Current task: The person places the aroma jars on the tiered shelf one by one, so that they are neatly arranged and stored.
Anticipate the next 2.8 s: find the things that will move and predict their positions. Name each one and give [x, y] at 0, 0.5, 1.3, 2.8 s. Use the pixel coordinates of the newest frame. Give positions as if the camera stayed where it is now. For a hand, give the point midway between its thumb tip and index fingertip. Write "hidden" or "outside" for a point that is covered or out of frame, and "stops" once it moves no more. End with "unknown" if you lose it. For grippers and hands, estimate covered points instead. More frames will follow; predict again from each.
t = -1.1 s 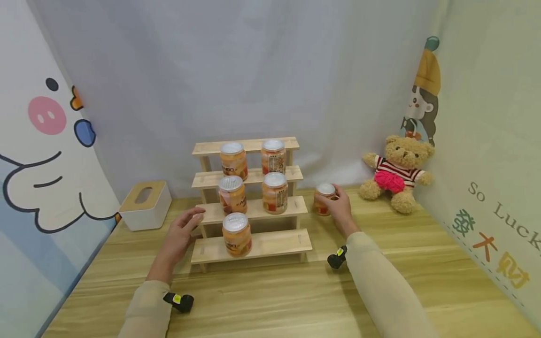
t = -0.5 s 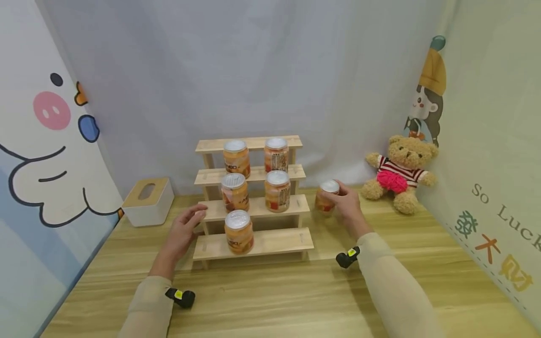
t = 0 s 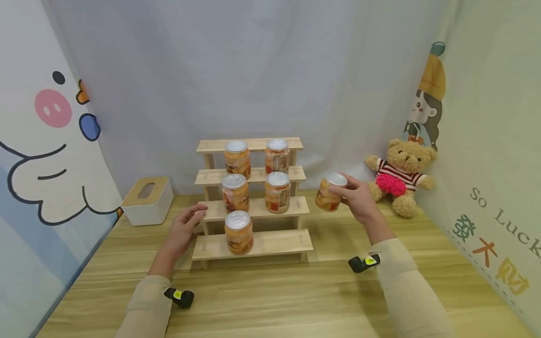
orange aroma jar with white lid: [330, 192] [316, 206] [279, 232] [278, 229]
right hand: [324, 180] [310, 195] [272, 218] [275, 218]

